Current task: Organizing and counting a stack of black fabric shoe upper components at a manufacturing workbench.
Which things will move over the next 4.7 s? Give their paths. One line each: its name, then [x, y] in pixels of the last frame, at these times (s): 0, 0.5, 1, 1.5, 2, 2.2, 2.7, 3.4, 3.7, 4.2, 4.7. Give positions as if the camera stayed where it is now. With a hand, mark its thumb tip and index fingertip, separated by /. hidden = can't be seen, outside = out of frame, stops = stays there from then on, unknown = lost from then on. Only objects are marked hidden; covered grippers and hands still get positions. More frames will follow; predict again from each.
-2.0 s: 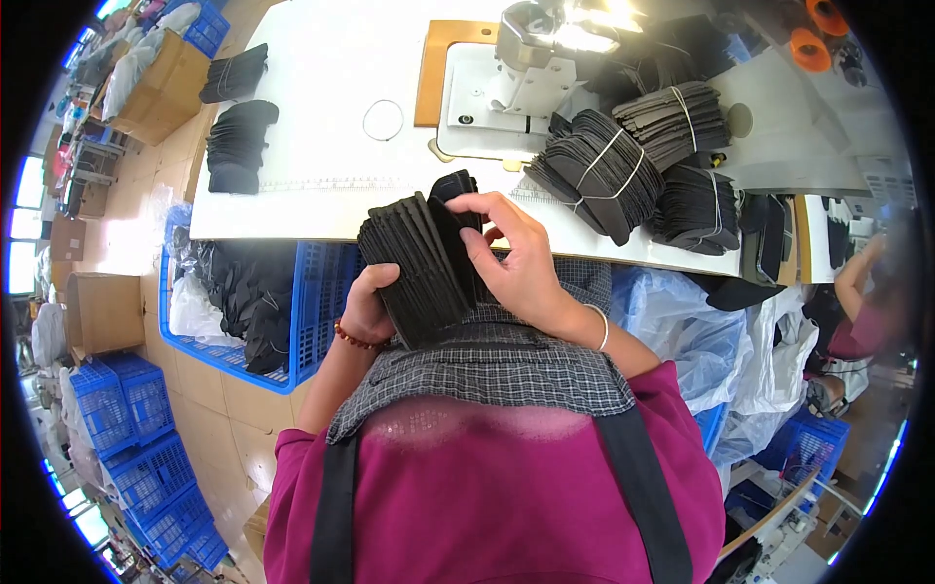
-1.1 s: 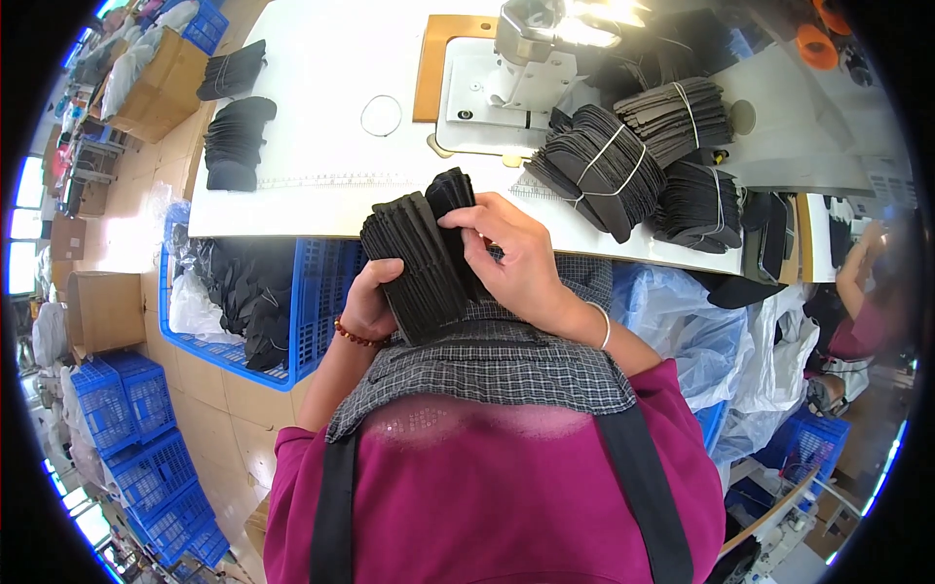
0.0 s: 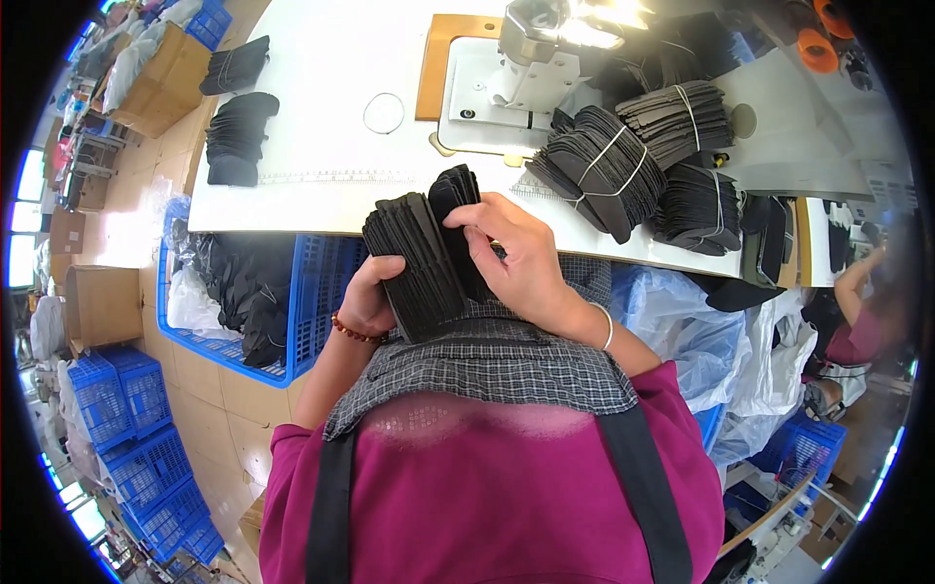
right hand: [459, 236]/[459, 220] [450, 250]/[453, 225] [455, 237]/[457, 214] [459, 244]/[455, 219] [449, 252]/[456, 227] [449, 251]/[454, 230] [456, 250]/[456, 229] [448, 259]/[452, 231] [453, 257]/[453, 231] stops

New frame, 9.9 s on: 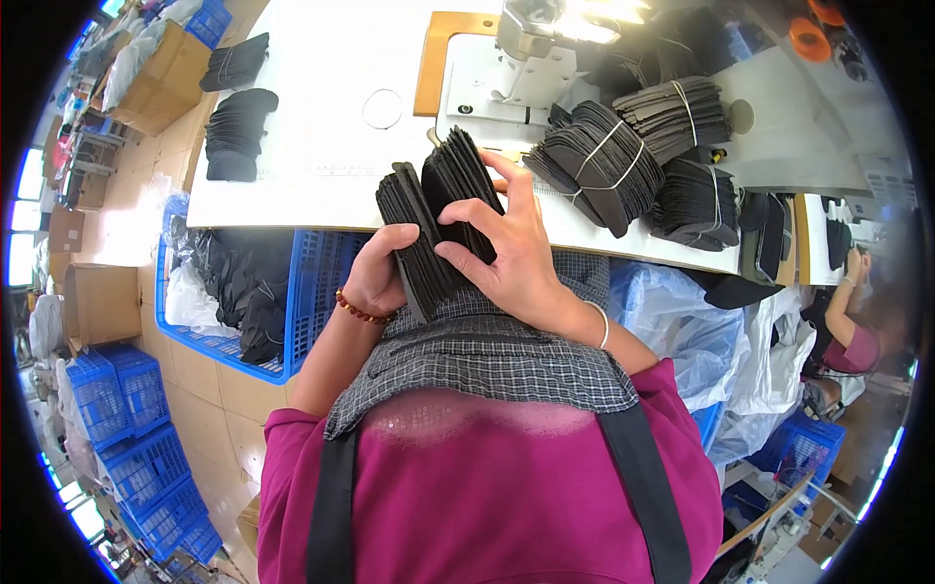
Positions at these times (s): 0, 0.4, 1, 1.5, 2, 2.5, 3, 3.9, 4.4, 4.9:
left hand: [405, 225]/[438, 202] [402, 226]/[439, 202] [395, 226]/[437, 198] [392, 229]/[439, 200] [393, 229]/[438, 202] [390, 227]/[440, 193] [388, 224]/[440, 190] [388, 222]/[441, 184] stops

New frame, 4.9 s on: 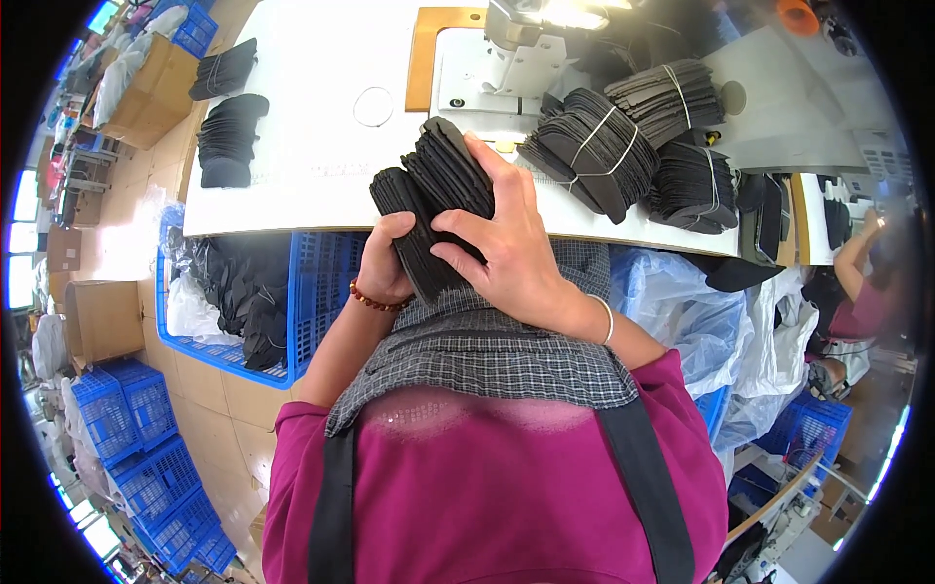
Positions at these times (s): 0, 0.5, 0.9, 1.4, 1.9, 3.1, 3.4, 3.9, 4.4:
thick unbanded stack of black fabric pieces: [434, 209] [438, 205] [436, 205] [439, 203] [439, 203] [408, 165] [389, 162] [404, 213] [406, 221]
left hand: [403, 214]/[440, 178] [407, 212]/[443, 180] [391, 210]/[439, 181] [397, 209]/[440, 185] [393, 209]/[440, 179] [443, 220]/[376, 112] [422, 186]/[371, 126] [395, 218]/[403, 183] [388, 228]/[398, 194]
right hand: [444, 248]/[444, 224] [457, 238]/[450, 217] [460, 229]/[452, 216] [458, 231]/[454, 215] [457, 237]/[452, 221] [409, 217]/[425, 111] [400, 213]/[418, 111] [441, 216]/[434, 185] [449, 193]/[445, 159]

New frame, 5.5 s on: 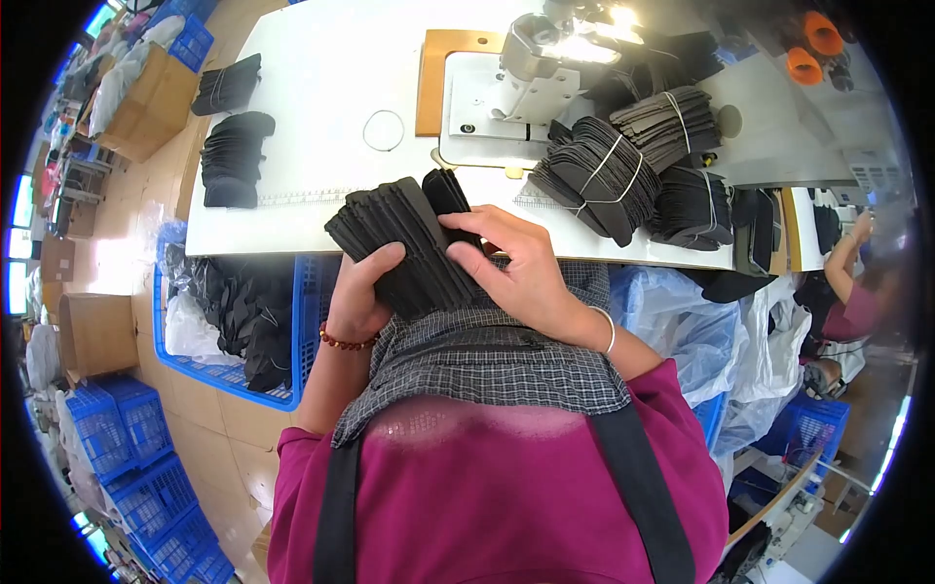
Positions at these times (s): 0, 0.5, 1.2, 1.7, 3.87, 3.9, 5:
left hand: [395, 249]/[404, 217] [400, 244]/[405, 213] [400, 244]/[408, 214] [399, 245]/[409, 215] [405, 241]/[412, 211] [405, 240]/[412, 211] [418, 238]/[416, 206]
right hand: [458, 248]/[446, 221] [471, 227]/[450, 210] [461, 244]/[447, 215] [467, 245]/[451, 218] [466, 257]/[455, 235] [466, 257]/[455, 235] [457, 262]/[463, 241]

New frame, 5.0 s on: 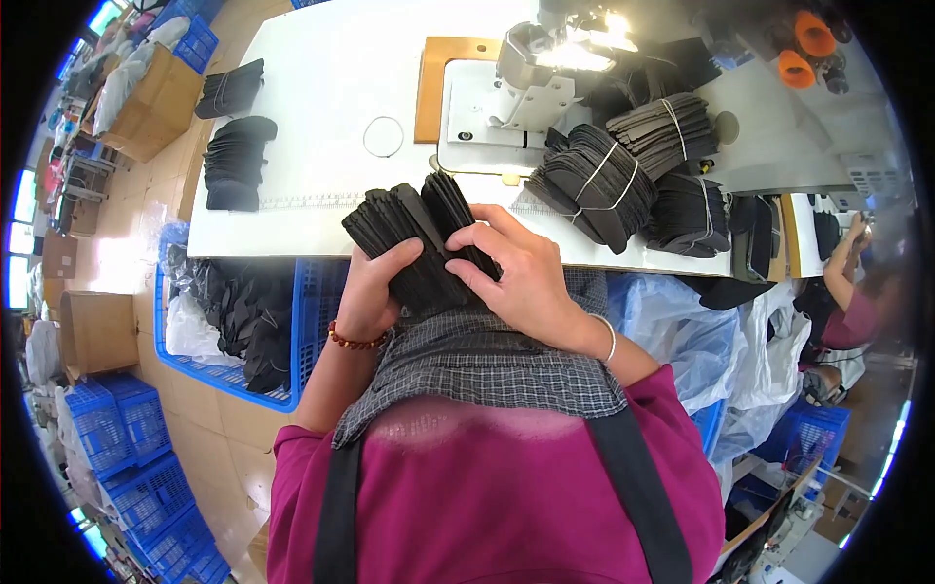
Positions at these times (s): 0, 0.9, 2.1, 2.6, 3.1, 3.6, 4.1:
right hand: [453, 267]/[459, 246] [458, 264]/[453, 240] [461, 257]/[465, 243] [464, 257]/[459, 240] [457, 264]/[460, 238] [470, 258]/[462, 238] [467, 257]/[460, 234]

